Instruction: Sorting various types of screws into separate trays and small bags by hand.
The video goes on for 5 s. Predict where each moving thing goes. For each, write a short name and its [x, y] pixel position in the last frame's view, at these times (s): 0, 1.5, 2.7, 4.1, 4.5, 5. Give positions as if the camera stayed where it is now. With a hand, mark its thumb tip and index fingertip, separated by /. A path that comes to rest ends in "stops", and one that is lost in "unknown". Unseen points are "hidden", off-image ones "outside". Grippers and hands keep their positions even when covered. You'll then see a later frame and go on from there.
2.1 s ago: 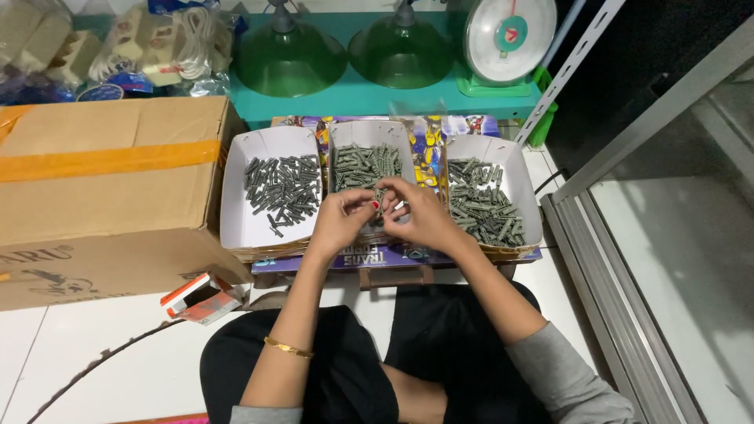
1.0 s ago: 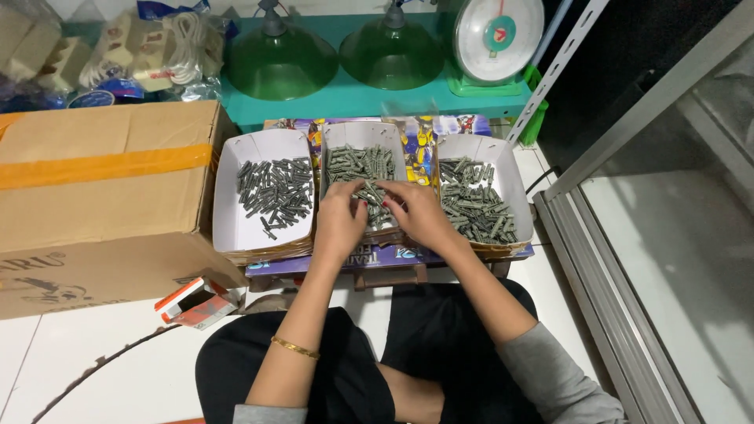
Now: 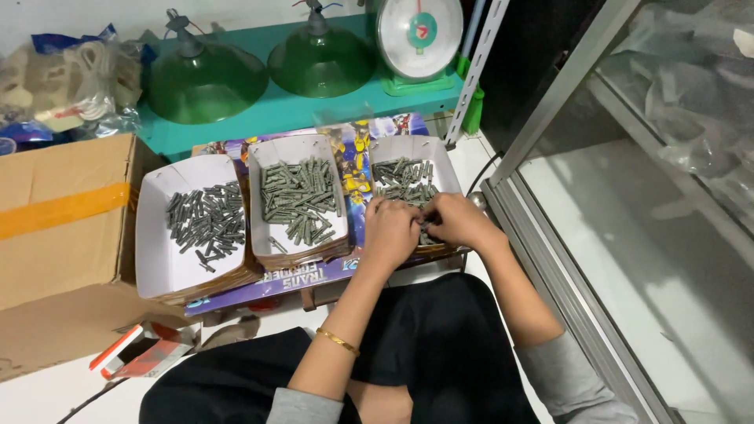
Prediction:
small bunch of dark grey wall plugs: hidden [299, 239] hidden [280, 239] [200, 241] [168, 252]
left hand: [413, 221]/[417, 225] [300, 253]/[297, 227] [312, 223]/[313, 232] [272, 237]/[289, 226] [200, 263]/[194, 233] [163, 273]/[162, 243]
right hand: [431, 229]/[427, 220] [311, 246]/[296, 239] [305, 238]/[298, 235] [281, 237]/[278, 234] [218, 253]/[197, 223] [187, 258]/[170, 237]

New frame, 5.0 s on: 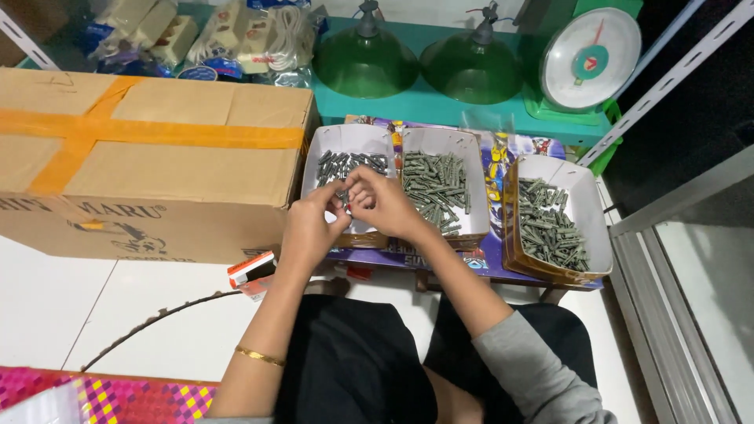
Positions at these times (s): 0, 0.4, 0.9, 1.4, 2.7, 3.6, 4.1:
grey wall plug: hidden hidden hidden hidden [555, 221] [565, 213] [566, 211]
left hand: [338, 215]/[345, 188] [334, 213]/[342, 190] [332, 210]/[340, 191] [445, 188]/[452, 179] [538, 229]/[543, 221] [570, 216]/[577, 209] [566, 218]/[566, 212]
right hand: [353, 209]/[347, 186] [352, 206]/[343, 189] [361, 191]/[348, 180] [459, 177]/[452, 164] [569, 226]/[562, 218] [566, 223]/[570, 214] [569, 225]/[572, 203]

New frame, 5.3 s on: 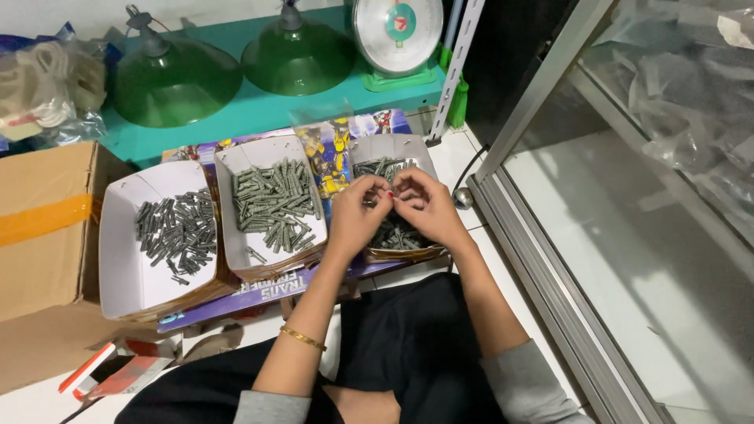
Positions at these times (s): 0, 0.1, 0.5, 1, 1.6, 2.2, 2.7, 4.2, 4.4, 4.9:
grey wall plug: [389, 192] [384, 187] [297, 204] [235, 243] hidden hidden hidden hidden hidden hidden
handful of mixed grey and green wall plugs: [397, 231] [397, 231] [397, 231] [397, 231] [397, 231] [403, 224] [408, 218] [403, 185] [400, 186] [398, 204]
left hand: [388, 196]/[387, 192] [383, 192]/[383, 184] [292, 210]/[291, 201] [222, 262]/[224, 245] [266, 240]/[267, 225] [385, 217]/[384, 197] [409, 247]/[391, 191] [390, 201]/[389, 179] [386, 203]/[387, 171] [404, 229]/[385, 188]
right hand: [390, 203]/[394, 185] [387, 197]/[387, 178] [303, 213]/[298, 199] [258, 248]/[249, 243] [277, 221]/[265, 214] [388, 198]/[381, 195] [403, 246]/[400, 194] [412, 193]/[400, 169] [412, 194]/[396, 163] [399, 231]/[388, 180]

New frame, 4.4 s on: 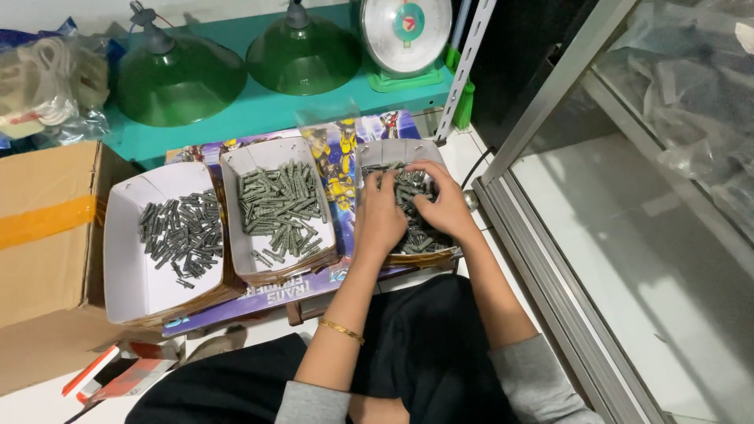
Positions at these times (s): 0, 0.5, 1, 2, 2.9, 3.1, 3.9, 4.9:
handful of mixed grey and green wall plugs: [409, 191] [405, 208] [409, 205] [404, 209] [406, 188] [405, 186] [406, 220] [406, 220]
left hand: [394, 208]/[395, 176] [410, 234]/[392, 192] [400, 222]/[392, 203] [402, 238]/[381, 188] [396, 201]/[393, 188] [395, 196]/[392, 183] [382, 199]/[393, 177] [405, 206]/[398, 169]
right hand: [421, 199]/[405, 168] [407, 237]/[395, 185] [417, 221]/[403, 187] [403, 248]/[391, 198] [402, 203]/[407, 189] [402, 201]/[406, 176] [416, 196]/[400, 180] [414, 194]/[399, 192]

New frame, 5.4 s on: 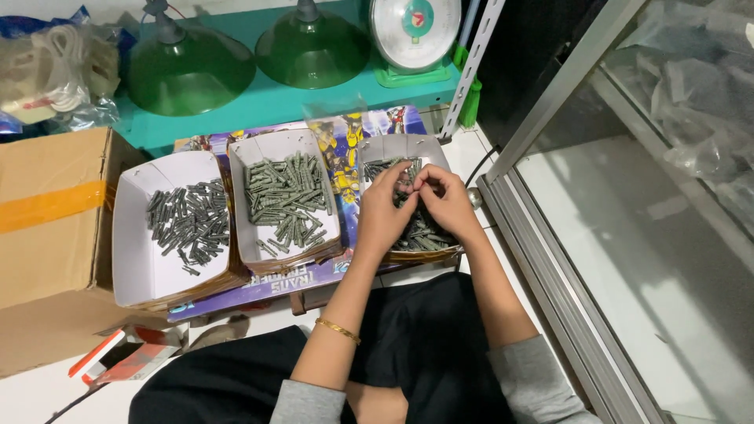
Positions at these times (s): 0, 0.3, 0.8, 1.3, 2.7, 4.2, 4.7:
grey-green wall plug: [409, 186] [411, 183] [411, 185] [410, 184] [276, 223] hidden hidden
left hand: [415, 197]/[411, 164] [408, 193]/[411, 173] [406, 195]/[405, 182] [409, 193]/[410, 182] [285, 234]/[282, 231] [311, 195]/[318, 181] [398, 208]/[412, 205]
right hand: [422, 189]/[411, 188] [420, 193]/[413, 185] [417, 192]/[413, 184] [413, 189]/[410, 174] [281, 237]/[275, 224] [386, 200]/[371, 189] [421, 228]/[415, 214]

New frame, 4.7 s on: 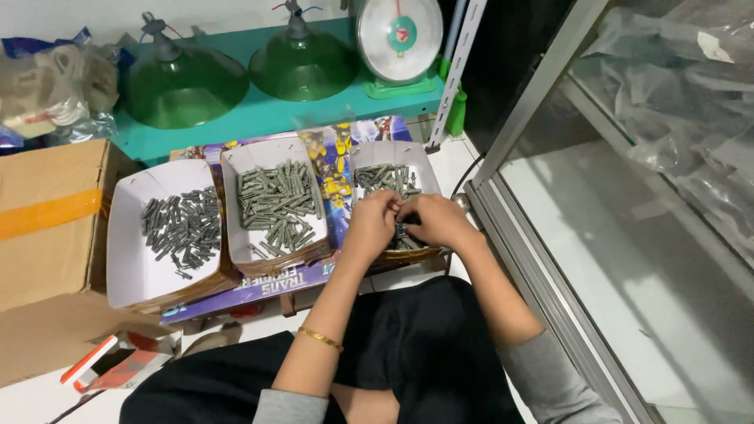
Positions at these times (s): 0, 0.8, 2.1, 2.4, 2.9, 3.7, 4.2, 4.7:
dark grey wall plugs: hidden [392, 212] [168, 258] [166, 261] [175, 263] [170, 261] [164, 259] [162, 259]
left hand: [388, 211]/[402, 208] [368, 202]/[384, 193] [173, 261]/[167, 250] [170, 263]/[166, 254] [179, 272]/[178, 263] [169, 270]/[171, 263] [162, 266]/[157, 256] [163, 268]/[160, 248]
right hand: [411, 230]/[405, 217] [389, 232]/[403, 220] [178, 264]/[156, 250] [170, 268]/[151, 254] [181, 276]/[174, 262] [171, 272]/[176, 255] [177, 247]/[155, 240] [184, 244]/[156, 245]

